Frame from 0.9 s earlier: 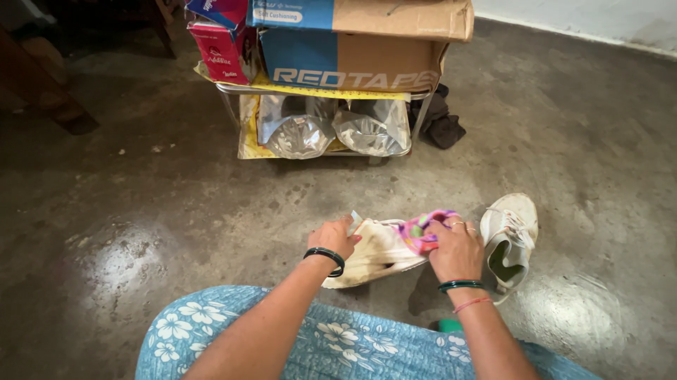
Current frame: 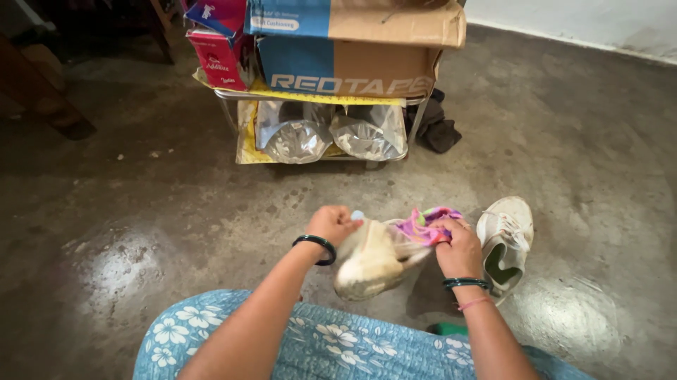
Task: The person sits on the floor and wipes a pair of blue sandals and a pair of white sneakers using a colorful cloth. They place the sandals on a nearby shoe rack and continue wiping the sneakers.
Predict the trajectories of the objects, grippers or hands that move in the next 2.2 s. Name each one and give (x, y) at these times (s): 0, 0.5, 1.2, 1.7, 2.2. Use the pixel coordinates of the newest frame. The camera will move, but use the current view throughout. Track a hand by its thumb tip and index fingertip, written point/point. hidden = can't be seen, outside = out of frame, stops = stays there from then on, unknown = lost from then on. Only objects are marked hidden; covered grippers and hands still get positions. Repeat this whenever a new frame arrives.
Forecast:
white sneaker: (379, 256) (361, 259) (364, 262) (373, 232) (376, 231)
pink multicolored cloth: (426, 226) (400, 233) (396, 237) (402, 207) (410, 211)
left hand: (362, 227)/(341, 232) (342, 213)/(317, 217) (344, 214)/(321, 220) (357, 203)/(361, 200) (365, 204)/(393, 209)
right hand: (442, 237)/(432, 224) (414, 245)/(407, 234) (401, 245)/(401, 232) (399, 235)/(402, 204) (397, 242)/(400, 224)

